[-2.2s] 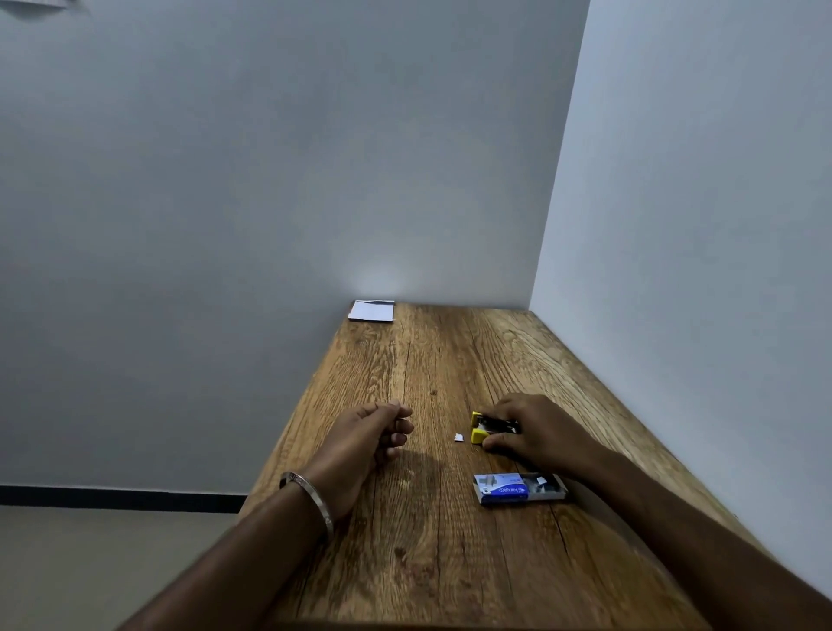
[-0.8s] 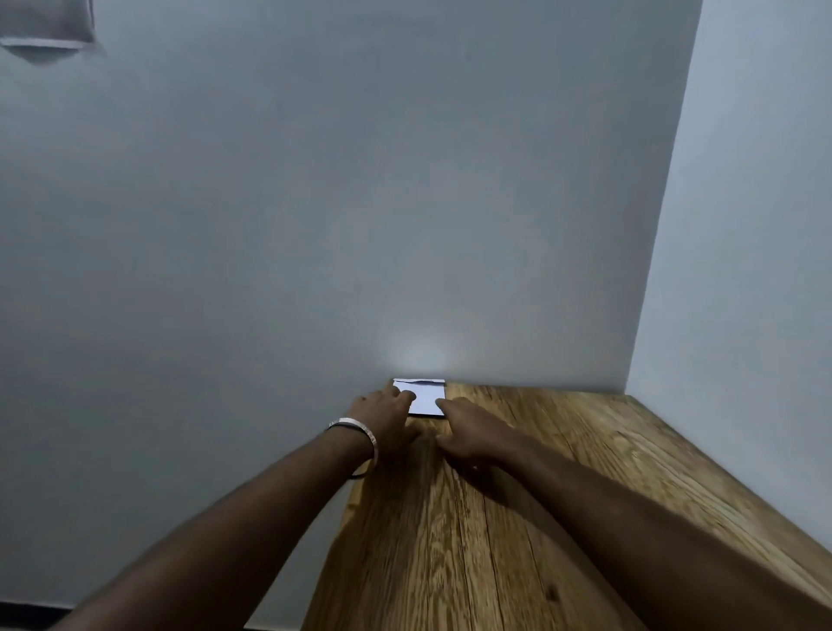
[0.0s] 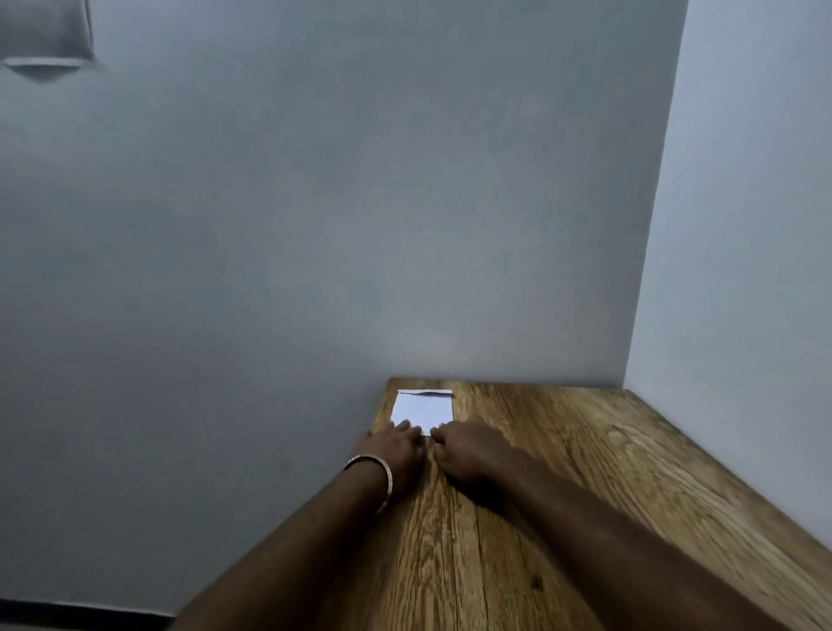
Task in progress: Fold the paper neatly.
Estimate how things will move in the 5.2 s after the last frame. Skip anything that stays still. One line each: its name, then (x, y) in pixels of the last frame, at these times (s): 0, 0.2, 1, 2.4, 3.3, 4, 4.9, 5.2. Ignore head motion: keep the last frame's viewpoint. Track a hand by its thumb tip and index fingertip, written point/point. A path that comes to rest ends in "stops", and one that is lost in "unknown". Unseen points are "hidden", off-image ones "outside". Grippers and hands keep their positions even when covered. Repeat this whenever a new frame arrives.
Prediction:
white folded paper: (422, 411) (430, 427) (457, 573) (453, 567) (452, 558) (448, 551) stops
left hand: (421, 441)/(419, 432) (427, 464)/(426, 450) outside/(447, 595) (435, 609)/(425, 595) (420, 573)/(415, 562) (417, 571)/(403, 561) (424, 577)/(446, 556) (413, 599)/(458, 564)
right hand: (433, 441)/(436, 443) (446, 464)/(444, 456) outside (490, 592)/(491, 590) (499, 589)/(494, 568) (505, 582)/(527, 588) (478, 597)/(451, 559) (475, 601)/(442, 554)

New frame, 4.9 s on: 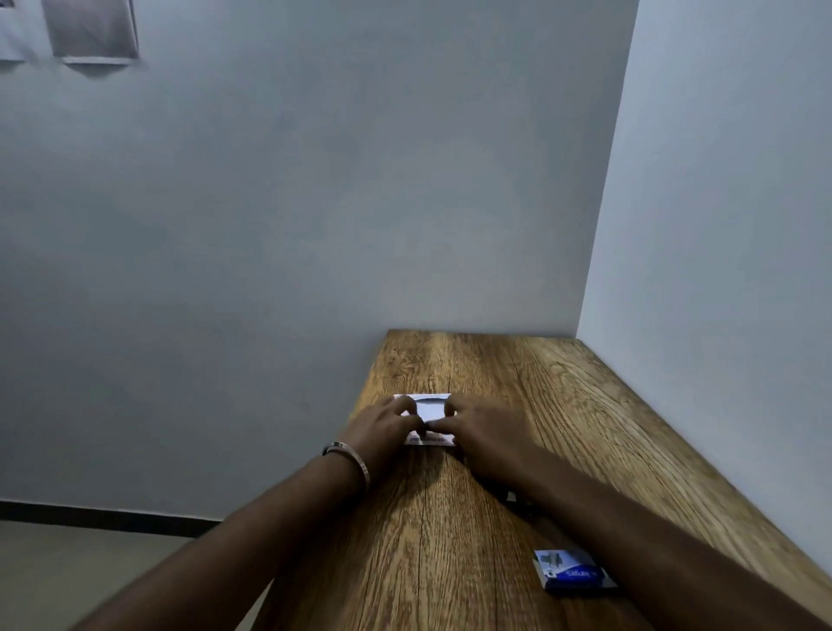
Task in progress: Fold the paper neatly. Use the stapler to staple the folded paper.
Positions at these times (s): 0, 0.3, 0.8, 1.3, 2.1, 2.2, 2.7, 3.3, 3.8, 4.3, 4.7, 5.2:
yellow-tipped metal stapler: (557, 502) (557, 502) (557, 502) (557, 502) (557, 502) (557, 502) (557, 502) (557, 502) (557, 502) (552, 471) (513, 462) (465, 457)
left hand: (409, 431)/(423, 423) (402, 443)/(430, 428) (393, 441)/(424, 427) (389, 445)/(406, 431) (398, 442)/(410, 432) (401, 440)/(410, 432) (395, 398)/(381, 417) (424, 435)/(421, 437) (426, 442)/(420, 442) (430, 441)/(425, 443) (433, 435)/(430, 435) (431, 431)/(429, 436)
right hand: (440, 440)/(425, 423) (438, 441)/(420, 420) (452, 435)/(445, 428) (460, 440)/(456, 440) (450, 433)/(453, 435) (448, 434)/(452, 434) (448, 424)/(447, 416) (458, 425)/(453, 415) (503, 416)/(504, 418) (528, 483)/(525, 463) (481, 420)/(482, 452) (449, 412)/(438, 451)

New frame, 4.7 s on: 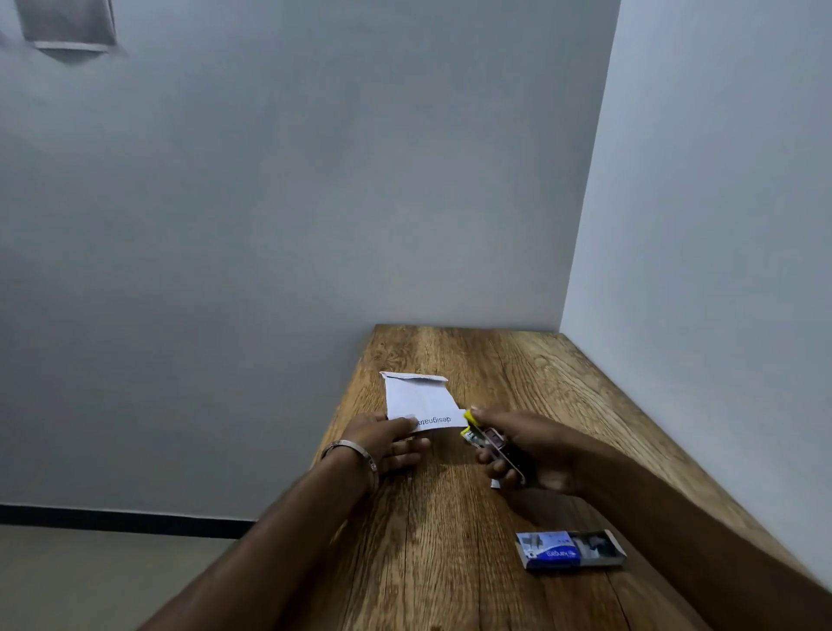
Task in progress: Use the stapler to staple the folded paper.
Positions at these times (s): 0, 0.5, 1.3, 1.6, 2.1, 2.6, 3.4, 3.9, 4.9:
white folded paper: (421, 401) (405, 406) (410, 405) (408, 406) (412, 406) (412, 409) (422, 413) (426, 414) (423, 430)
yellow-tipped metal stapler: (494, 445) (452, 443) (451, 438) (453, 438) (454, 442) (455, 434) (536, 469) (523, 492) hidden
left hand: (419, 426)/(416, 426) (417, 422)/(415, 427) (423, 419)/(417, 425) (422, 421)/(416, 426) (424, 423)/(417, 428) (420, 423)/(413, 427) (422, 423)/(419, 423) (423, 427)/(419, 427) (399, 420)/(388, 435)
right hand: (466, 411)/(467, 442) (434, 404)/(424, 442) (426, 403)/(426, 423) (425, 405)/(428, 424) (428, 408)/(429, 424) (435, 394)/(428, 410) (506, 450)/(501, 452) (512, 506)/(492, 468) (450, 448)/(441, 444)

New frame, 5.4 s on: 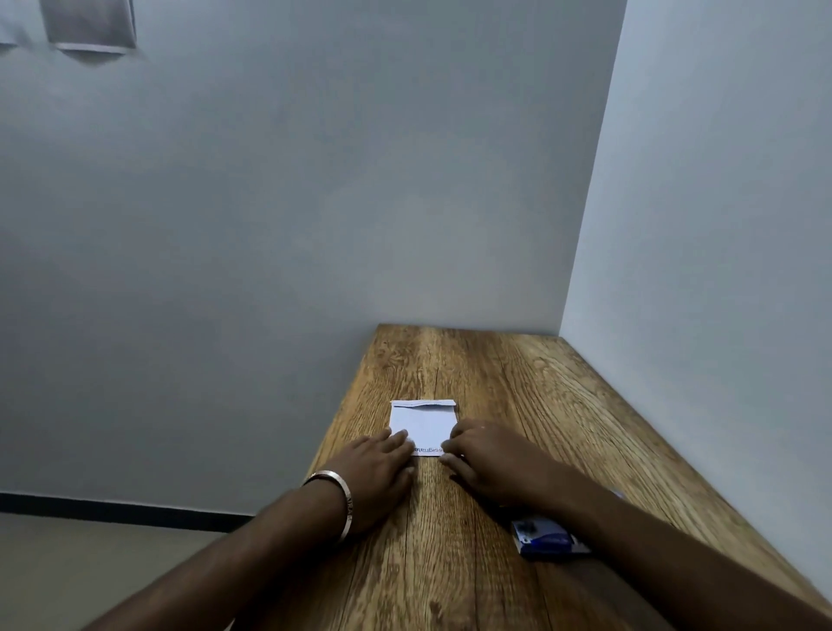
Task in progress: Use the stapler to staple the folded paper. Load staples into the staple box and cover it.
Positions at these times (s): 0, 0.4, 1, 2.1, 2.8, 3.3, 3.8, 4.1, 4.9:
white folded paper: (422, 427) (419, 414) (410, 361) (405, 336) stops
left hand: (412, 465)/(414, 433) (398, 448)/(406, 427) (393, 381)/(398, 372) (390, 354)/(388, 343) (396, 394)/(390, 370) (419, 460)/(416, 425) (546, 521)/(536, 493) (551, 547)/(545, 512) (539, 548)/(539, 513)
right hand: (441, 454)/(454, 460) (445, 448)/(445, 444) (428, 386)/(429, 374) (413, 360)/(419, 344) (449, 393)/(455, 406) (501, 445)/(517, 469) (588, 522)/(583, 514) (596, 541)/(576, 515) (633, 484)/(624, 471)

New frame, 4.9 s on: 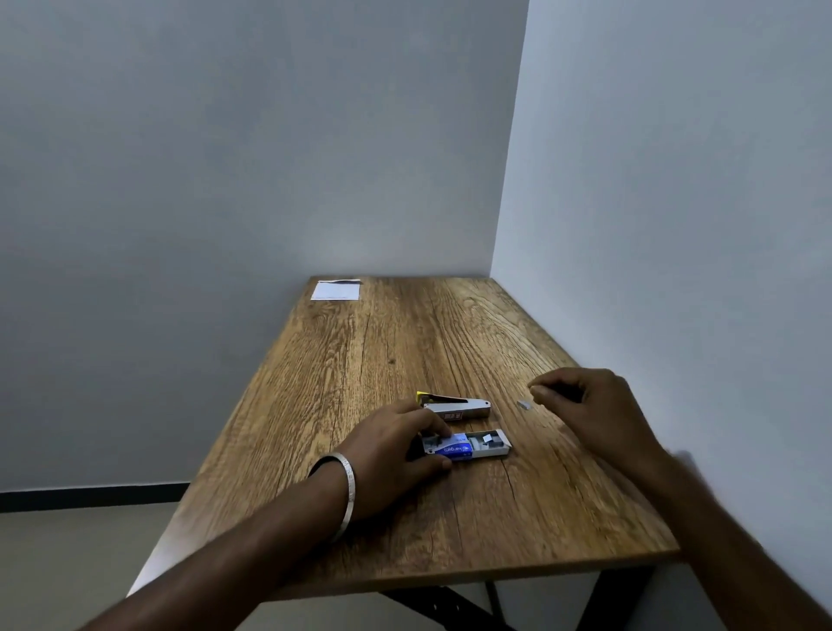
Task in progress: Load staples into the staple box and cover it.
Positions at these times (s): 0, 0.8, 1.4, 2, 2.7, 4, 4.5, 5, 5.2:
blue staple box: (465, 445) (456, 448) (462, 446) (451, 449) (451, 452) (450, 378) (453, 397) (451, 396) (446, 385)
left hand: (450, 455)/(451, 426) (450, 455)/(452, 426) (449, 456)/(452, 425) (448, 453)/(451, 428) (445, 462)/(455, 426) (439, 387)/(444, 368) (440, 404)/(444, 385) (435, 410)/(441, 385) (431, 396)/(438, 374)
right hand: (534, 392)/(527, 383) (472, 442)/(466, 433) (502, 450)/(490, 428) (473, 456)/(467, 435) (466, 467)/(458, 431) (465, 388)/(457, 371) (466, 403)/(462, 389) (467, 410)/(461, 393) (463, 397)/(457, 381)

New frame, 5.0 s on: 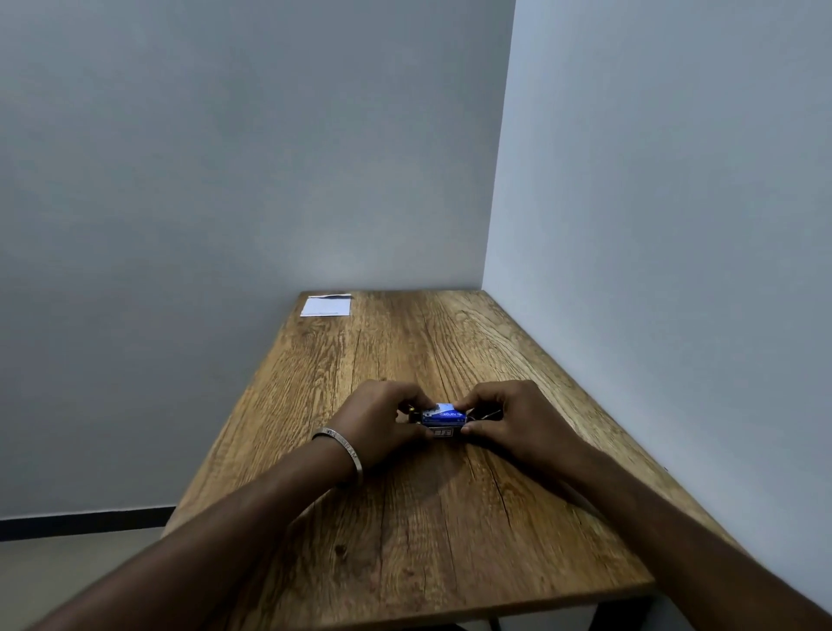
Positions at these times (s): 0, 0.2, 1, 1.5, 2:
yellow-tipped metal stapler: (441, 429) (439, 413) (423, 315) (421, 295) (420, 295)
blue staple box: (443, 415) (439, 402) (424, 316) (422, 295) (421, 294)
left hand: (427, 431)/(432, 404) (423, 415)/(430, 392) (417, 323)/(417, 313) (415, 301)/(416, 294) (413, 300)/(414, 291)
right hand: (460, 431)/(454, 412) (456, 417)/(449, 400) (433, 325)/(430, 315) (429, 303)/(427, 294) (429, 302)/(427, 292)

